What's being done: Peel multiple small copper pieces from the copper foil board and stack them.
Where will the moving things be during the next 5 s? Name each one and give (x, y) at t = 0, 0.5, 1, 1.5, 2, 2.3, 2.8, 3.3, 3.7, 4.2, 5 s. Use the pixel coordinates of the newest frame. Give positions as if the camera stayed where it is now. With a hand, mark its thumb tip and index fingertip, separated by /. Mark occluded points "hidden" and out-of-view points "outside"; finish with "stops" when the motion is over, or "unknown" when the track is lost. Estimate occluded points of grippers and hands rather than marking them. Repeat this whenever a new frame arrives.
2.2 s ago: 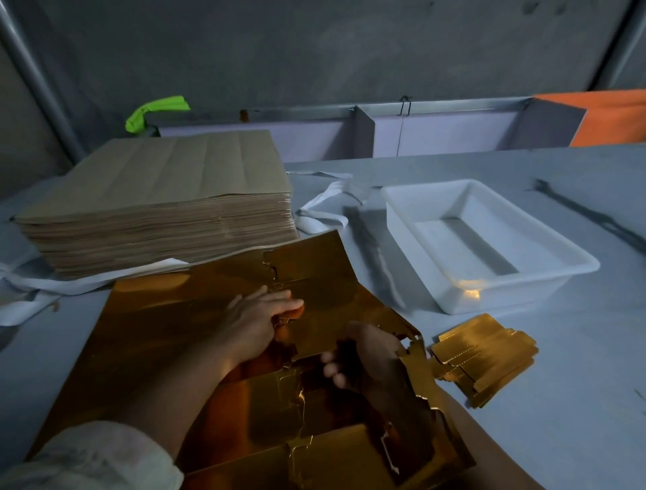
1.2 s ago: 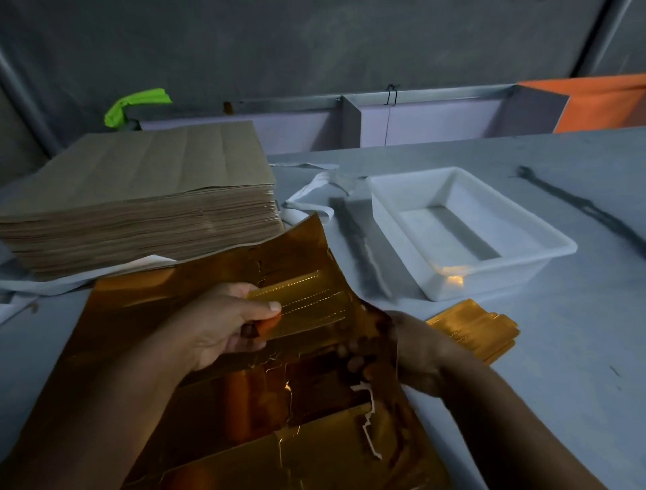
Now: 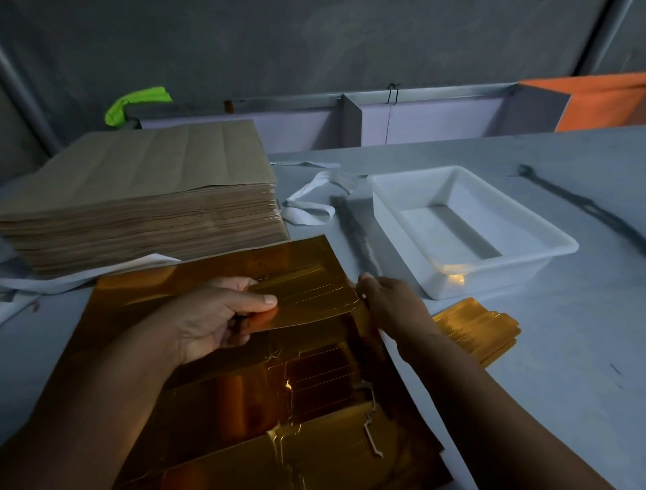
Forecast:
large die-cut copper foil sheet: (232, 369) (236, 377) (236, 377) (236, 377) (237, 360) (236, 361) (233, 362) (229, 368) (229, 359) (229, 349) (231, 343)
small copper foil piece: (301, 297) (372, 314) (473, 338) (455, 321) stops
small copper foil piece: hidden hidden hidden hidden (316, 301) (318, 301) (312, 282) (302, 283) (303, 280) (305, 281) (305, 272)
left hand: (275, 307)/(263, 283) (337, 315)/(338, 307) (306, 325)/(312, 317) (291, 297)/(277, 275) (301, 300)/(293, 272) (302, 292)/(298, 282) (283, 275)/(287, 277) (250, 292)/(254, 267) (241, 281)/(244, 260) (247, 282)/(271, 252) (296, 250)/(282, 264)
right hand: (362, 271)/(353, 297) (408, 305)/(401, 296) (516, 330)/(498, 307) (449, 292)/(451, 312) (304, 339)/(300, 332) (298, 334)/(295, 329) (297, 268)/(286, 287) (299, 291)/(293, 293) (309, 289)/(295, 294) (309, 290)/(293, 297) (308, 278)/(291, 292)

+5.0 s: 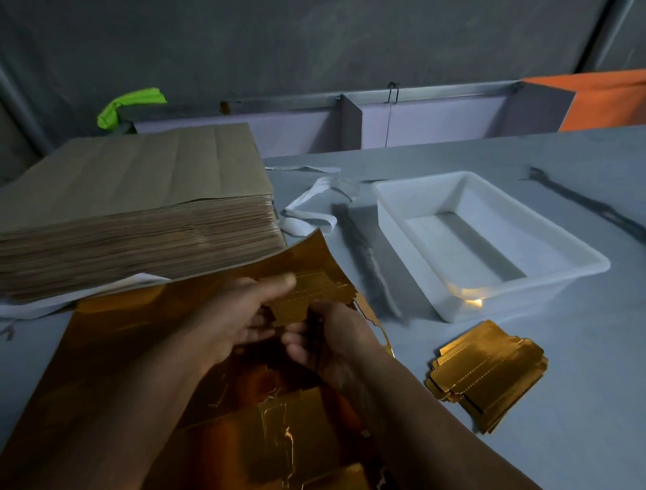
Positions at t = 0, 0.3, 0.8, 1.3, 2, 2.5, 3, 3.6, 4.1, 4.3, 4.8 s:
small copper foil piece: (306, 293) (295, 287) (290, 284) (288, 284) (332, 286) (495, 366) (490, 368) (504, 386) (487, 353) stops
stack of small copper pieces: (489, 378) (489, 378) (489, 378) (489, 378) (489, 378) (489, 378) (489, 378) (506, 408) (484, 355) stops
left hand: (295, 273)/(280, 286) (281, 289)/(263, 269) (276, 287)/(257, 263) (268, 285)/(258, 259) (316, 291)/(302, 268) (419, 360)/(419, 359) (467, 356)/(442, 325) (489, 403)/(454, 348) (362, 313)/(350, 286) (271, 298)/(260, 277) (283, 291)/(270, 260)
right hand: (309, 303)/(290, 319) (338, 258)/(343, 286) (336, 256)/(339, 273) (343, 272)/(342, 286) (380, 268)/(374, 271) (536, 344)/(510, 326) (519, 335)/(521, 314) (522, 353)/(509, 331) (406, 325)/(407, 318) (361, 305)/(363, 307) (311, 294)/(309, 293)

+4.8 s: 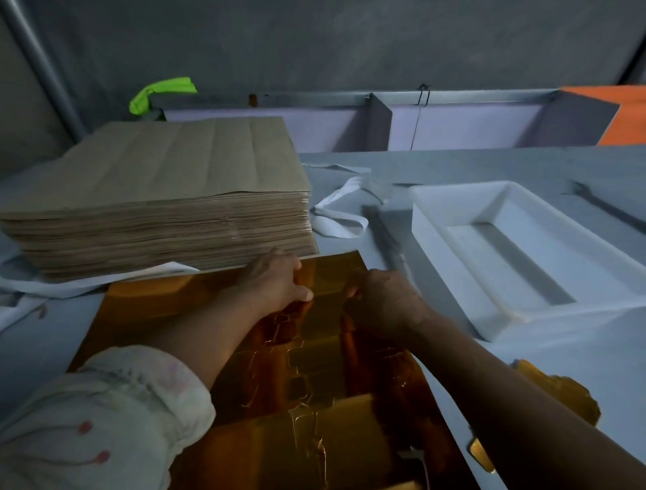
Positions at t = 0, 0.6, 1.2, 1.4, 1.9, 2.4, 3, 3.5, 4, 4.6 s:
large die-cut copper foil sheet: (257, 379) (252, 371) (249, 374) (248, 378) (248, 376) (247, 371) (245, 374) (235, 375) (233, 378) (237, 384)
small copper foil piece: (328, 278) (318, 268) (307, 272) (307, 272) (333, 237) (381, 225) (329, 240) (320, 247) (316, 255) (341, 259)
left hand: (314, 292)/(301, 259) (307, 262)/(303, 269) (284, 280)/(281, 258) (280, 282)/(279, 257) (282, 281)/(279, 258) (317, 256)/(312, 235) (325, 249)/(324, 243) (307, 263)/(306, 257) (291, 267)/(292, 267) (319, 273)/(322, 276)
right hand: (345, 299)/(343, 297) (318, 282)/(322, 255) (301, 277)/(309, 273) (308, 272)/(312, 266) (343, 242)/(334, 236) (390, 227)/(382, 225) (346, 271)/(352, 239) (360, 252)/(362, 267) (362, 258)/(360, 276) (391, 238)/(381, 261)

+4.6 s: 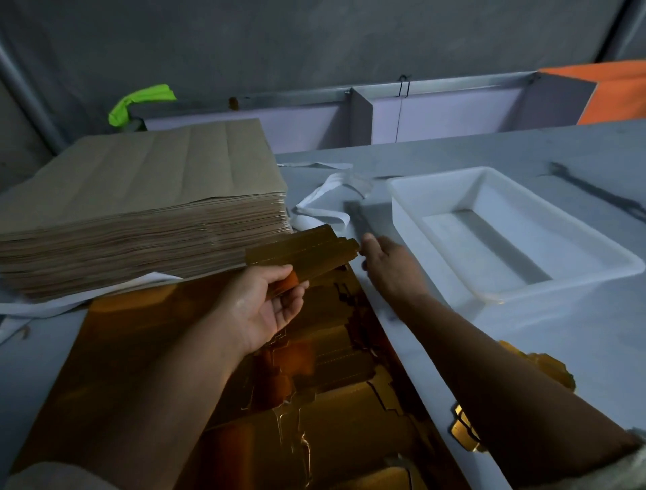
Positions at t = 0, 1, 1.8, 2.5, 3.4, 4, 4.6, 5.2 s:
large die-cut copper foil sheet: (237, 379) (237, 379) (235, 409) (228, 401) (171, 408) (142, 427) (127, 459) (121, 465)
small copper foil piece: (301, 258) (516, 403) (527, 405) stops
left hand: (296, 272)/(301, 275) (331, 398)/(340, 387) (290, 438)/(311, 441) (286, 434)/(311, 436) (312, 397)/(345, 403) outside/(207, 470) outside outside
right hand: (366, 232)/(360, 255) (575, 389)/(545, 374) (408, 394)/(407, 381) (422, 400)/(420, 355) (384, 217)/(379, 215) (368, 181)/(365, 179) (306, 412)/(320, 432) outside

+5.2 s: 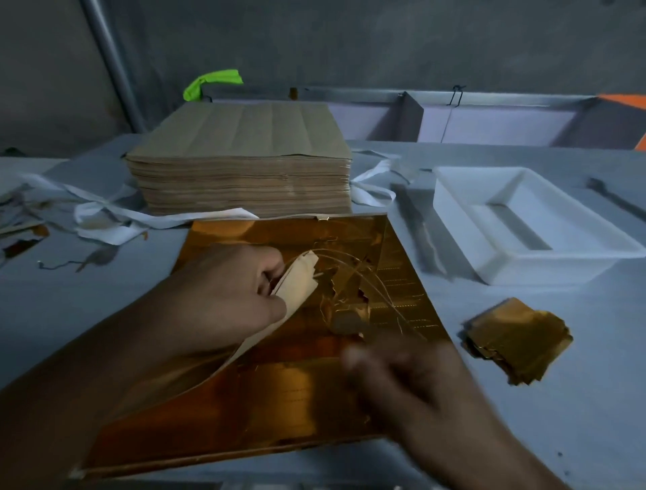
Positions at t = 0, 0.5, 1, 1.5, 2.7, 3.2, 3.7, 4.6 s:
large die-cut copper foil sheet: (192, 354) (195, 339) (230, 350) (269, 317) (276, 318) (279, 314) stops
small copper foil piece: hidden hidden hidden hidden (422, 347) (433, 343) (431, 337) (389, 306)
left hand: (284, 302)/(279, 296) (291, 290)/(293, 279) (354, 293)/(359, 284) (443, 330)/(440, 312) (424, 412)/(386, 308) (432, 365)/(396, 294) (406, 324)/(407, 331) (366, 304)/(369, 311)
right hand: (340, 344)/(341, 380) (305, 286)/(304, 295) (344, 257)/(331, 260) (459, 299)/(416, 327) (444, 350)/(442, 335) (459, 347)/(452, 339) (491, 321)/(475, 333) (499, 324)/(458, 325)

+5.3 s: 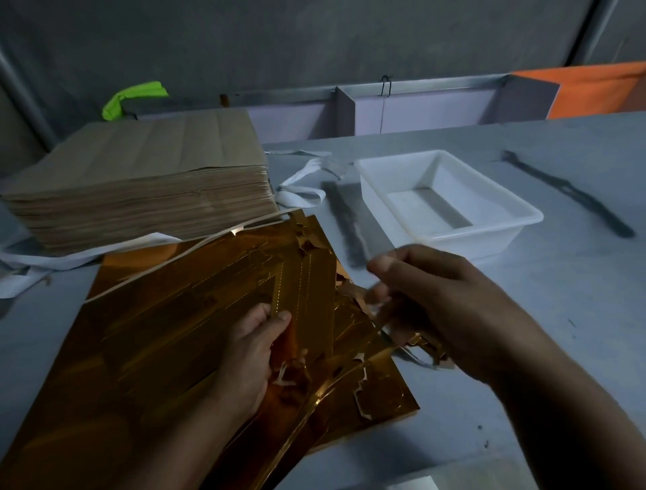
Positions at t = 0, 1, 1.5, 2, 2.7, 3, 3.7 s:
large die-cut copper foil sheet: (192, 338) (192, 338) (221, 323) (232, 317) (219, 321) (224, 323) (210, 333)
small copper foil piece: (303, 305) (423, 242) (522, 270) (526, 279) (462, 296) (472, 296) (490, 306)
stack of small copper pieces: (434, 351) (434, 351) (434, 351) (434, 351) (460, 302) (470, 302) (493, 314)
left hand: (285, 313)/(290, 323) (314, 345)/(320, 332) (465, 391)/(419, 329) (387, 289)/(392, 296) (327, 293)/(338, 302) (346, 295)/(355, 303) (382, 303)/(363, 283)
right hand: (372, 259)/(366, 283) (435, 245)/(426, 262) (534, 274)/(522, 286) (534, 285)/(525, 297) (392, 325)/(394, 292) (400, 329)/(396, 306) (492, 258)/(479, 244)

